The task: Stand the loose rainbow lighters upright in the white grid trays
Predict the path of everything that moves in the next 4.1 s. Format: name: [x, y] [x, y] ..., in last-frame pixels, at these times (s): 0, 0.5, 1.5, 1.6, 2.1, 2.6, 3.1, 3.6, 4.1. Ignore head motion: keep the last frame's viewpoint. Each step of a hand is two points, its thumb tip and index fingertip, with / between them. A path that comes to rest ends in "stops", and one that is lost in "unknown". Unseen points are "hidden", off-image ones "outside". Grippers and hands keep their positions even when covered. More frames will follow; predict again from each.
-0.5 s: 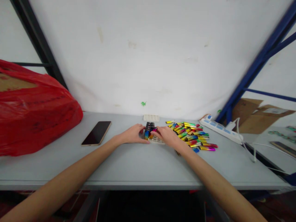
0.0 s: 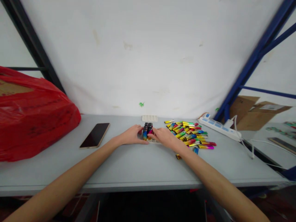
silver and gold lighter: [169, 121] [169, 121] [169, 122] [167, 125] [164, 126] [161, 130] [159, 128] [153, 138] [151, 137]
right hand: [148, 136]/[153, 134] [171, 123]/[167, 119] [166, 121]/[167, 124] [164, 123]/[166, 124] [161, 121]/[163, 129] [159, 120]/[163, 133] [160, 120]/[158, 130] [150, 133]/[156, 137] [149, 136]/[153, 137]

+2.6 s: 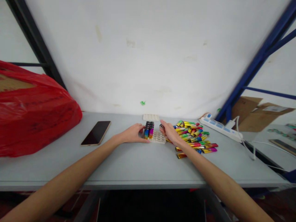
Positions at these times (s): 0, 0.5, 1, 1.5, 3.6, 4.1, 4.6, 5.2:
silver and gold lighter: [162, 129] [160, 127] [155, 137] [152, 136] [147, 136] stops
blue and gold lighter: hidden hidden hidden hidden [170, 122] [166, 122] [156, 129] [155, 130]
right hand: [160, 120]/[164, 132] [161, 119]/[159, 129] [151, 132]/[157, 136] [150, 135]/[153, 136] [164, 118]/[169, 127] [162, 120]/[163, 127] [154, 127]/[159, 133] [171, 125]/[167, 123]

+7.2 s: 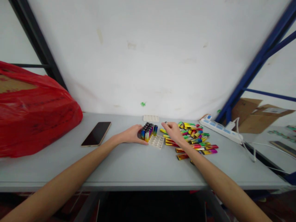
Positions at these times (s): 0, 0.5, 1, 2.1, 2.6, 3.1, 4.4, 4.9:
silver and gold lighter: [166, 125] [165, 125] [163, 126] [154, 133] stops
green and gold lighter: hidden hidden hidden hidden [177, 126] [173, 126] [170, 121] [169, 124]
right hand: [162, 122]/[169, 130] [159, 124]/[168, 131] [159, 124]/[162, 130] [171, 122]/[170, 121] [174, 125]/[174, 124] [171, 126]/[171, 124] [166, 118]/[167, 123] [163, 121]/[169, 128]

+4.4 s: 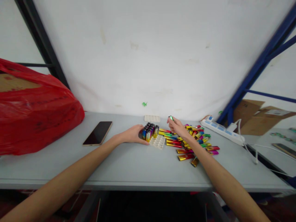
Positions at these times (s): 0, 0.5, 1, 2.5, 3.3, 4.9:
green and gold lighter: [171, 121] [170, 125] [159, 132] [155, 134] stops
green and gold lighter: hidden [177, 122] [177, 122] [176, 124] hidden [155, 136]
right hand: [168, 118]/[169, 123] [165, 121]/[170, 129] [157, 128]/[161, 132] [175, 126]/[175, 128] unknown

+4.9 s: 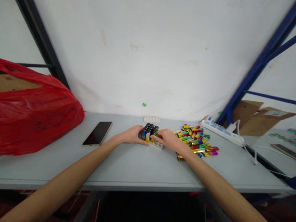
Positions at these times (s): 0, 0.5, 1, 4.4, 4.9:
silver and gold lighter: hidden hidden [186, 127] [152, 139] [152, 139]
right hand: [150, 136]/[158, 141] [167, 125]/[168, 128] [188, 127]/[185, 126] [159, 130]/[163, 135] [172, 132]/[171, 132]

